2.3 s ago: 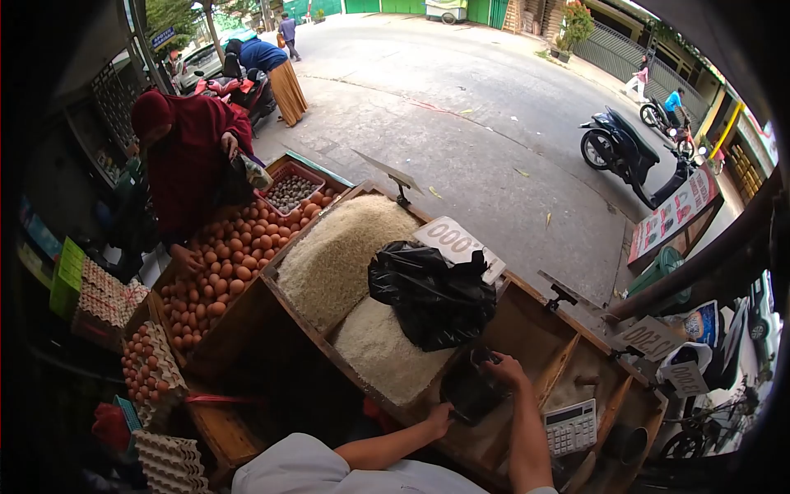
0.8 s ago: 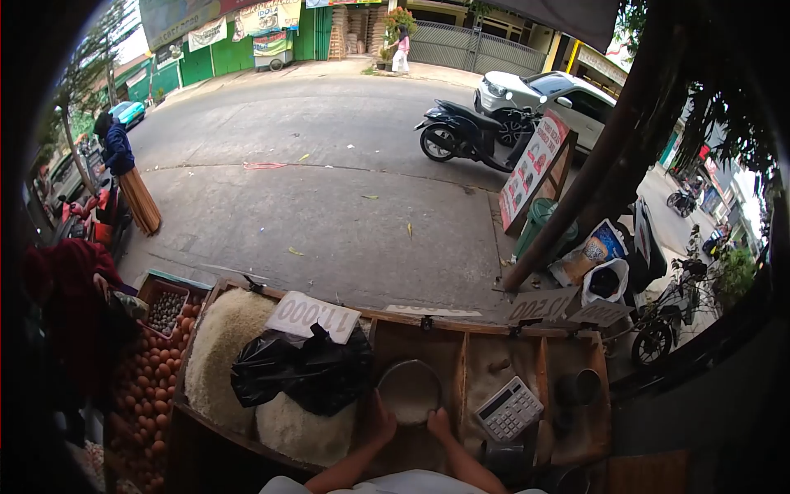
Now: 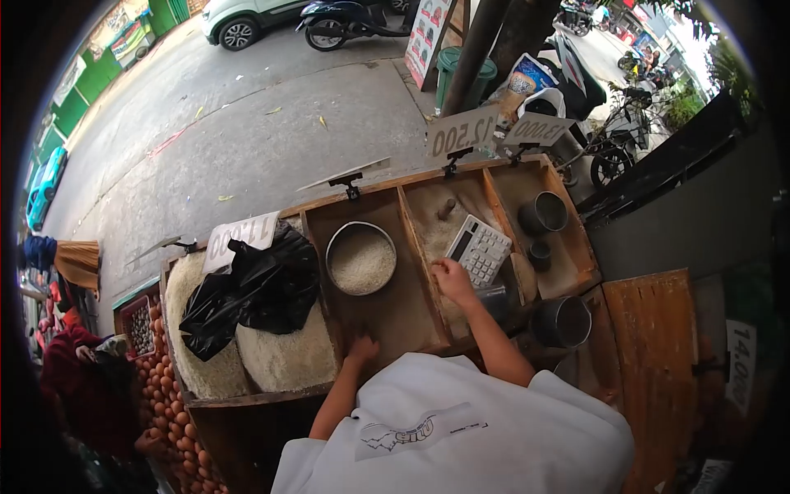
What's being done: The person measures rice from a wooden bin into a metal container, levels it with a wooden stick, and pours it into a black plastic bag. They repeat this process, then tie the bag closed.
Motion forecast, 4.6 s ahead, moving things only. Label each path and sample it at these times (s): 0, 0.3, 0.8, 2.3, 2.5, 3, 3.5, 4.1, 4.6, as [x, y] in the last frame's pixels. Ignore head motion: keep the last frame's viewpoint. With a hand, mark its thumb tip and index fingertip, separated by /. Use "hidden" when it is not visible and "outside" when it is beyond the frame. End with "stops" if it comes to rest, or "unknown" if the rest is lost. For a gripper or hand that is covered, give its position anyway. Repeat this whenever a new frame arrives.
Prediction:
metal scoop with wooden handle: [513, 290] [514, 278] [527, 266] hidden hidden [398, 314] [397, 262] [388, 327] [385, 328]
left hand: [379, 340]/[363, 325] [379, 348]/[366, 326] [375, 345]/[368, 330] [374, 329]/[373, 327] [373, 327]/[372, 325] [368, 322]/[359, 313] [374, 271]/[370, 262] [370, 339]/[354, 320] [371, 335]/[357, 326]
right hand: [436, 266]/[437, 265] [501, 263]/[514, 254] [535, 256]/[546, 229] [341, 369]/[341, 364] [342, 364]/[342, 362] [422, 308]/[416, 305] [414, 253]/[419, 240] [400, 319]/[396, 296] [390, 327]/[391, 308]

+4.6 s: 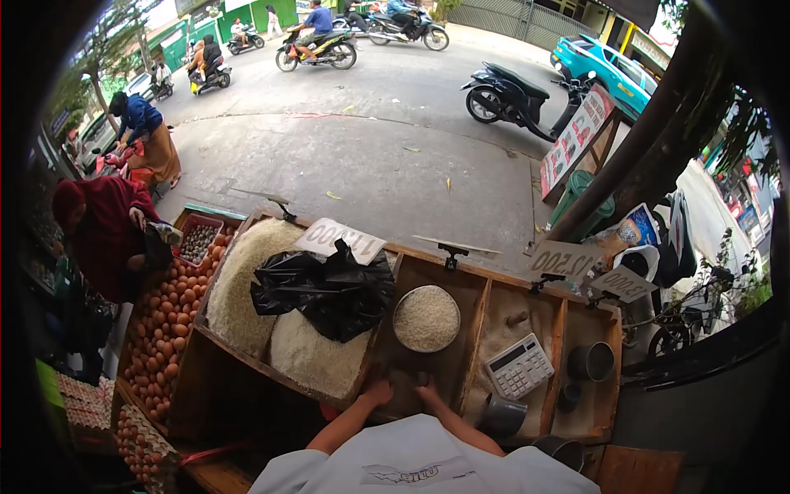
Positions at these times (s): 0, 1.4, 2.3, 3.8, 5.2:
metal scoop with wooden handle: [409, 385] [463, 342] [468, 339] [412, 383] [480, 346]
left hand: [393, 384]/[386, 370] [420, 328]/[414, 309] [431, 318]/[425, 299] [394, 379]/[386, 365] [414, 337]/[412, 316]
right hand: [413, 387]/[423, 373] [484, 351]/[487, 346] [480, 337]/[492, 331] [421, 391]/[431, 370] [505, 347]/[508, 338]

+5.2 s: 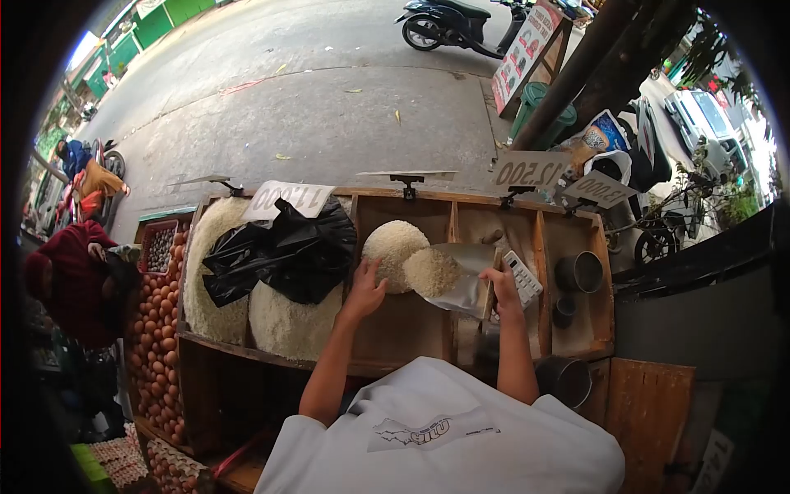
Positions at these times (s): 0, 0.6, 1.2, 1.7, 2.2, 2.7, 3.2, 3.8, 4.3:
metal scoop with wooden handle: [456, 277] [552, 275] [534, 328] stops
wooden leveling stick: [491, 237] [491, 237] [491, 237] [491, 237] [491, 237] [500, 228] [404, 245] [397, 245] [396, 253]
left hand: [385, 280]/[378, 259] [381, 308]/[374, 286] [367, 325]/[369, 315] [359, 324]/[364, 317] [360, 324]/[365, 317] [361, 318]/[362, 309] [368, 238]/[366, 232] [365, 244]/[361, 238] [366, 255]/[359, 252]
right hand: [483, 273]/[484, 263] [562, 260]/[581, 246] [534, 320]/[555, 308] [506, 314]/[505, 311] [505, 255]/[512, 245] [510, 217]/[518, 210] [437, 229]/[435, 233] [423, 225]/[422, 223] [420, 233]/[423, 230]

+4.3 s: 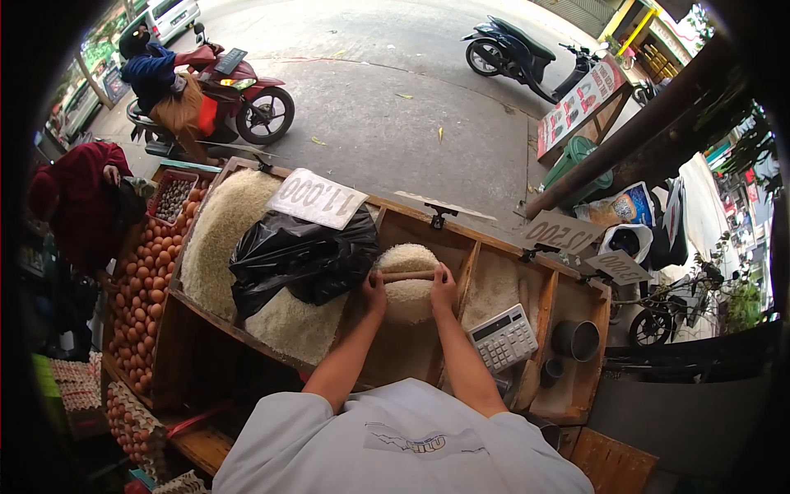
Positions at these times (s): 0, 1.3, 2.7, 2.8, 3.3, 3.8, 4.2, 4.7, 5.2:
wooden leveling stick: [409, 275] [413, 262] [507, 295] stops
black plastic bag: [305, 259] [305, 259] [305, 259] [303, 260] [282, 248] [282, 228] [288, 186] [333, 299] [397, 398]
left hand: [379, 271]/[373, 265] [381, 258]/[377, 254] [238, 292]/[231, 294] [250, 290]/[249, 293] [248, 286]/[247, 283] [231, 243]/[240, 254] [192, 202]/[203, 222] [176, 237]/[201, 273] [331, 325]/[327, 354]
right hand: [439, 265]/[442, 262] [444, 250]/[444, 250] [435, 256]/[457, 229] [360, 261]/[372, 223] [267, 216]/[270, 215] [310, 135]/[315, 149] [357, 66]/[365, 93] [586, 238]/[564, 318] [496, 410]/[490, 397]

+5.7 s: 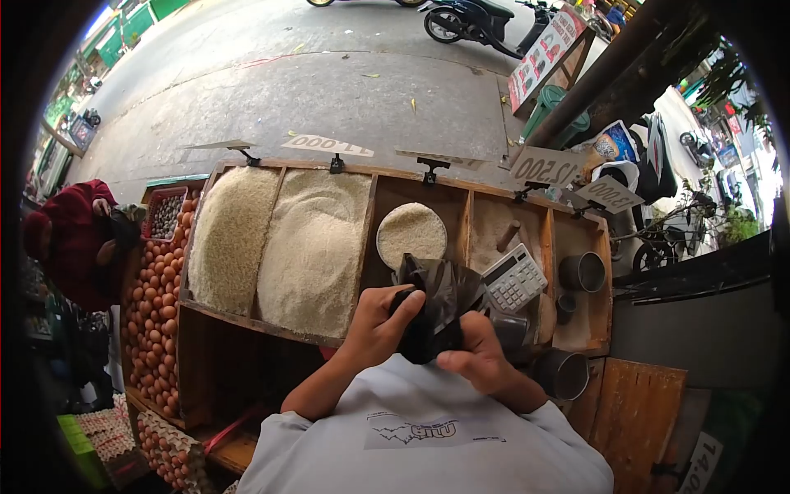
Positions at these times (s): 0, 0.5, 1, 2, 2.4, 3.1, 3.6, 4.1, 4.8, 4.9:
large metal measuring container: [411, 237] [411, 237] [411, 237] [412, 241] [413, 242] [468, 230] [535, 262] [530, 286] [494, 289] [491, 288]
black plastic bag: [434, 306] [417, 295] [410, 299] [393, 281] [393, 281] [381, 263] [411, 284] [409, 241] [407, 238] [403, 238]
left hand: [415, 290]/[410, 316] [378, 297]/[366, 314] [344, 311]/[333, 315] [341, 331]/[340, 299] [402, 284]/[403, 252] [421, 298]/[429, 276] [447, 251]/[447, 244] [444, 180]/[445, 181] [395, 264]/[396, 249] [406, 288]/[416, 269]
right hand: [449, 356]/[445, 359] [403, 343]/[409, 352] [475, 295]/[478, 307] [436, 250]/[432, 239] [438, 249]/[433, 241] [506, 249]/[496, 239] [568, 300]/[560, 286] [563, 319]/[554, 306] [529, 312]/[521, 301] [527, 310]/[519, 299]

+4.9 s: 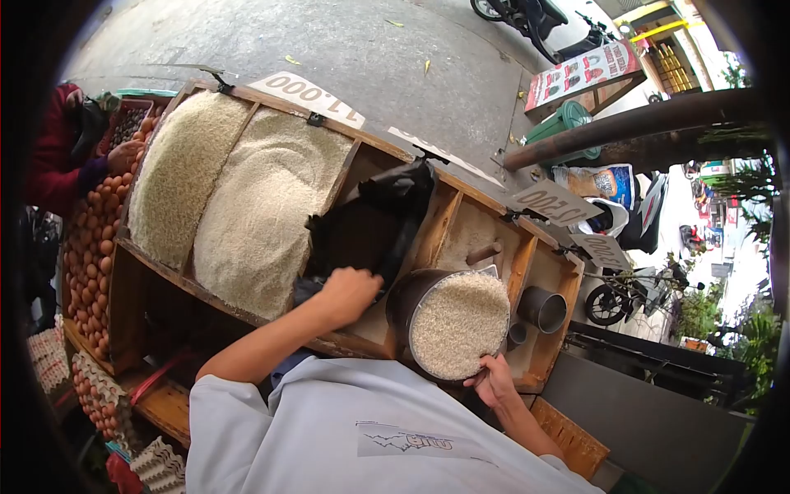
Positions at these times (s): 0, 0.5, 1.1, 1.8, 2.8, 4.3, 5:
large metal measuring container: [451, 322] [457, 335] [425, 291] [371, 245] [379, 252] [381, 254] [391, 246]
black plastic bag: [368, 235] [359, 256] [347, 256] [307, 275] [304, 260] [338, 227] [349, 254]
left hand: [356, 299]/[373, 277] [330, 344]/[340, 316] [327, 250]/[324, 242] [348, 354]/[328, 327] [335, 350]/[326, 349] [373, 315]/[367, 301] [365, 333]/[355, 313]
right hand: [480, 358]/[476, 341] [496, 375]/[490, 354] [491, 344]/[480, 317] [432, 289]/[425, 270] [429, 281]/[424, 270] [407, 248]/[395, 213] [380, 197]/[390, 190]

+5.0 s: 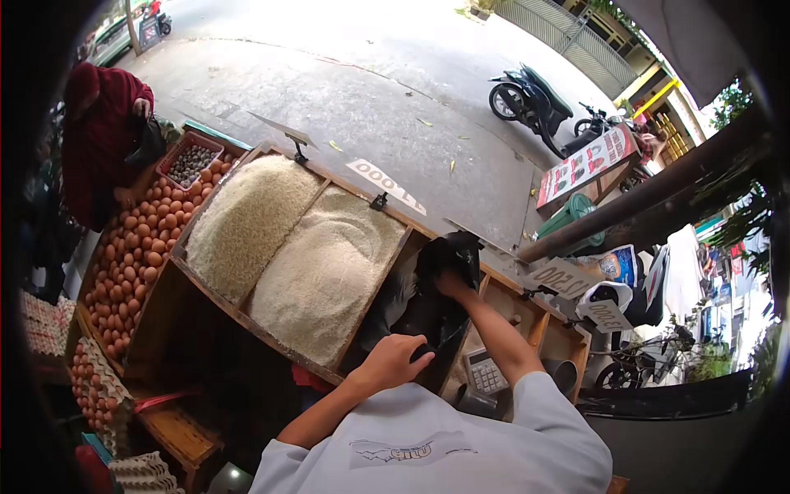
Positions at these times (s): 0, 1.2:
left hand: [431, 358]/[423, 344] [432, 292]/[425, 291]
right hand: [428, 273]/[435, 269] [415, 336]/[426, 331]

